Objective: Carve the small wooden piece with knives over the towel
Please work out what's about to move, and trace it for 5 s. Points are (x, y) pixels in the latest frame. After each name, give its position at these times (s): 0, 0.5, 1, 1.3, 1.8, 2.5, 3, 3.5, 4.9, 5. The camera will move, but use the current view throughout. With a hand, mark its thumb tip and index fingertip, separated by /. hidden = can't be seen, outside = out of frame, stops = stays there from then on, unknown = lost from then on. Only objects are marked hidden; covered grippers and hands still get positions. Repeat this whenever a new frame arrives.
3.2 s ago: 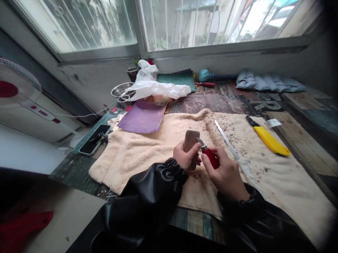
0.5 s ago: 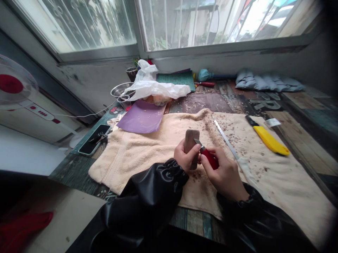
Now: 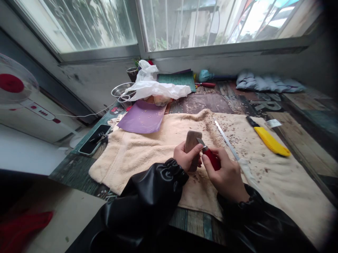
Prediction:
red-handled carving knife: (211, 156) (212, 156) (213, 156) (213, 155) (215, 151) (215, 150) (211, 153) (205, 156) stops
left hand: (205, 144)/(199, 148) (204, 144)/(199, 151) (204, 145)/(200, 152) (203, 144)/(198, 149) (199, 147)/(201, 147) (196, 143)/(194, 143) (194, 141)/(193, 140) (196, 144)/(193, 142) (198, 143)/(196, 144) (198, 143)/(196, 143)
right hand: (205, 158)/(208, 152) (206, 158)/(209, 151) (205, 158)/(209, 151) (207, 156)/(212, 148) (210, 153)/(216, 143) (209, 153)/(213, 142) (207, 155)/(208, 146) (201, 160)/(203, 150) stops

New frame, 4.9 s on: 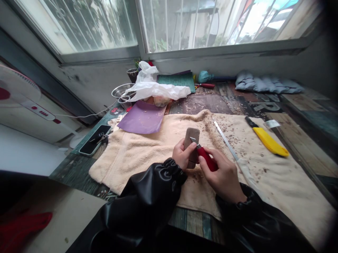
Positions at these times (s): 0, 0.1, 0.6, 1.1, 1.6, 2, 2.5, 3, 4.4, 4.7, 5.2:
left hand: (197, 143)/(195, 144) (197, 143)/(195, 144) (196, 143)/(195, 144) (199, 142)/(196, 146) (197, 142)/(194, 143) (198, 142)/(194, 144) (198, 143)/(193, 144) (197, 143)/(193, 144) (198, 143)/(195, 147) (201, 143)/(198, 150) (203, 146)/(199, 147)

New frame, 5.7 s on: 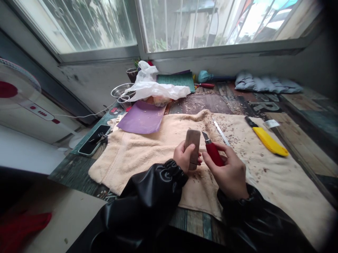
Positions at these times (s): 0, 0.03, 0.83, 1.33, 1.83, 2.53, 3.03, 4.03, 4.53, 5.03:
left hand: (196, 144)/(196, 147) (195, 144)/(195, 146) (191, 142)/(197, 149) (191, 142)/(197, 148) (189, 141)/(194, 147) (188, 140)/(193, 144) (194, 142)/(195, 143) (204, 146)/(196, 144) (204, 146)/(196, 143) (207, 149)/(197, 145)
right hand: (206, 155)/(213, 144) (205, 155)/(212, 144) (208, 152)/(201, 158) (211, 151)/(204, 157) (212, 151)/(211, 143) (207, 153)/(210, 142) (208, 152)/(210, 140) (205, 157)/(205, 140) stops

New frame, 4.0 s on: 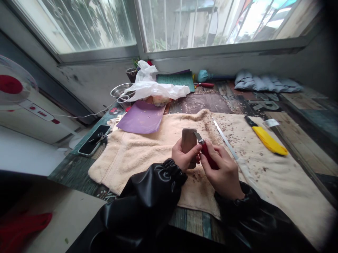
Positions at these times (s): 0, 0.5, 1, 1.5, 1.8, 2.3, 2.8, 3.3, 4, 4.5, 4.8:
red-handled carving knife: (207, 153) (207, 152) (208, 152) (208, 153) (209, 153) (209, 153) (210, 153) (210, 154) (212, 152) stops
left hand: (203, 145)/(195, 144) (203, 145)/(195, 143) (206, 148)/(197, 144) (206, 148)/(194, 144) (206, 148)/(196, 144) (204, 150)/(198, 141) (205, 150)/(199, 142) (205, 150)/(198, 143) (197, 144)/(195, 143) (192, 145)/(190, 142) (193, 148)/(192, 145)
right hand: (204, 157)/(204, 139) (204, 157)/(205, 140) (205, 157)/(206, 140) (205, 157)/(206, 140) (206, 157)/(206, 140) (206, 158)/(207, 141) (207, 158)/(207, 142) (206, 157)/(207, 141) (206, 154)/(208, 142) (209, 154)/(208, 144) (209, 154)/(208, 148)

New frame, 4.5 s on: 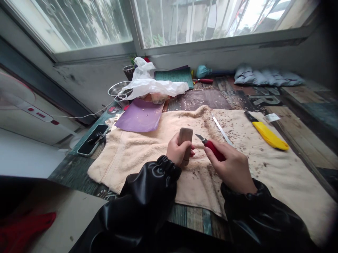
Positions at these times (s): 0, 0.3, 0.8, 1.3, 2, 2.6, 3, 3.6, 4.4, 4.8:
left hand: (191, 142)/(189, 139) (192, 145)/(190, 142) (191, 146)/(189, 144) (190, 147)/(190, 145) (191, 145)/(189, 143) (190, 141)/(189, 141) (192, 143)/(192, 137) (193, 144)/(195, 141) (199, 146)/(197, 142) (198, 147)/(195, 147)

